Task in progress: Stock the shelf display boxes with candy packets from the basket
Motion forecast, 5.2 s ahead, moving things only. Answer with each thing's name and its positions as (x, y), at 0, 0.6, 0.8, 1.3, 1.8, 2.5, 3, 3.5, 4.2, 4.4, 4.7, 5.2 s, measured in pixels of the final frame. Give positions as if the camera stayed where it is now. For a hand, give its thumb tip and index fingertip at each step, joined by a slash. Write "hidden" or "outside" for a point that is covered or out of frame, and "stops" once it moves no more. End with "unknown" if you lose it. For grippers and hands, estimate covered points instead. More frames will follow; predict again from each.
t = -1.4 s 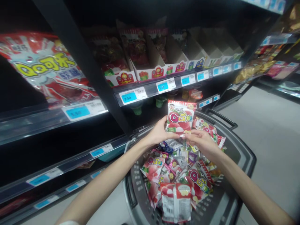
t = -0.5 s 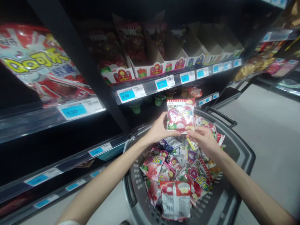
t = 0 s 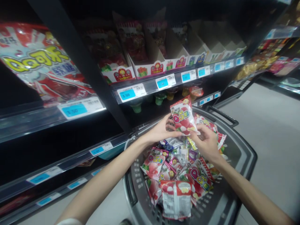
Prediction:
red and white QQ candy packet: (183, 117) (173, 121) (173, 123) (172, 123) (173, 123) (175, 125) (176, 122) (179, 125) (179, 132) (176, 133) (176, 133) (184, 124)
left hand: (184, 134)/(178, 114) (168, 109)/(182, 118) (175, 127)/(181, 127) (176, 133)/(180, 128) (173, 135)/(178, 127) (180, 135)/(180, 128) (183, 134)/(182, 127) (185, 135)/(183, 127) (181, 142)/(183, 124) (179, 143)/(183, 129) (178, 144)/(182, 133) (180, 128)/(180, 119)
right hand: (190, 132)/(190, 133) (184, 141)/(179, 142) (184, 141)/(178, 143) (185, 140)/(178, 141) (185, 139)/(177, 141) (178, 142)/(181, 143) (182, 136)/(184, 138) (187, 136)/(186, 140) (181, 138)/(181, 136) (180, 139)/(182, 135) (180, 141)/(186, 137) (185, 133)/(196, 132)

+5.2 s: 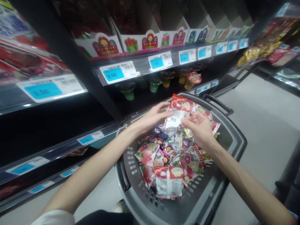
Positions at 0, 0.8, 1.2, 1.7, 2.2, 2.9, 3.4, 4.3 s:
red and white QQ candy packet: (179, 111) (174, 114) (175, 114) (175, 112) (179, 107) (182, 112) (183, 109) (162, 94)
left hand: (174, 115)/(175, 107) (174, 109)/(175, 110) (174, 109)/(174, 109) (173, 108)/(173, 109) (172, 104)/(173, 103) (175, 111)/(176, 109) (181, 124)/(181, 109) (162, 93)/(170, 94)
right hand: (180, 120)/(191, 120) (175, 124)/(190, 122) (175, 124)/(189, 123) (175, 123)/(188, 122) (183, 114)/(186, 111) (180, 115)/(180, 115) (185, 114)/(180, 113) (186, 117)/(185, 119)

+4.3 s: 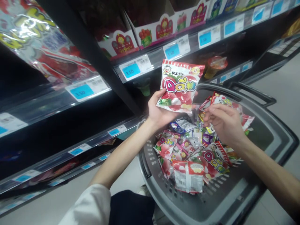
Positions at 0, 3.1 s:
left hand: (179, 84)/(189, 85) (197, 131)/(195, 134)

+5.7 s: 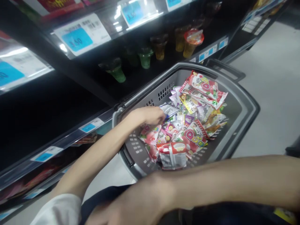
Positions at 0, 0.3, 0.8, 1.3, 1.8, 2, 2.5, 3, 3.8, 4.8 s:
pink peach QQ candy packet: (152, 136) (152, 136) (152, 136) (160, 128) (172, 105) (174, 99) (189, 90) (188, 90) (186, 97) (181, 102)
left hand: (158, 120)/(162, 124) (156, 125)/(156, 127) (151, 126)/(154, 130) (161, 120)/(161, 118) (163, 84)/(157, 75) (163, 79)/(158, 68) (173, 111)/(172, 78) (172, 112)/(175, 75) (172, 119)/(178, 84) (169, 121)/(177, 98)

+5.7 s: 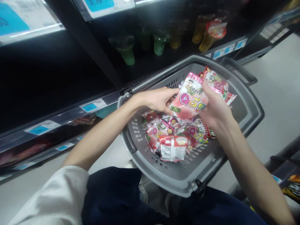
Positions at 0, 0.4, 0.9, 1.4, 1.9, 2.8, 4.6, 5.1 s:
pink peach QQ candy packet: (191, 99) (193, 96) (194, 98) (189, 70) (208, 82) (203, 90) (205, 86) (191, 51)
left hand: (173, 117)/(185, 99) (177, 112)/(187, 90) (186, 111)/(206, 92) (187, 89)/(195, 48) (188, 102)/(192, 93) (181, 113)/(178, 113) (188, 106)/(198, 78) (184, 62)/(185, 64)
right hand: (207, 74)/(191, 81) (211, 72)/(193, 79) (218, 69)/(196, 78) (205, 77)/(201, 81) (221, 69)/(207, 72) (216, 74)/(204, 77) unknown

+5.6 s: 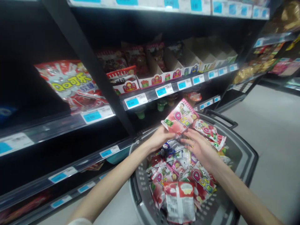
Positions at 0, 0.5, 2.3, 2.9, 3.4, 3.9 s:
pink peach QQ candy packet: (180, 118) (190, 135) hidden (171, 52) hidden hidden
left hand: (180, 135)/(179, 126) (174, 145)/(190, 131) (178, 160)/(181, 155) (177, 160)/(181, 154) (171, 152)/(173, 150) (167, 153)/(165, 150)

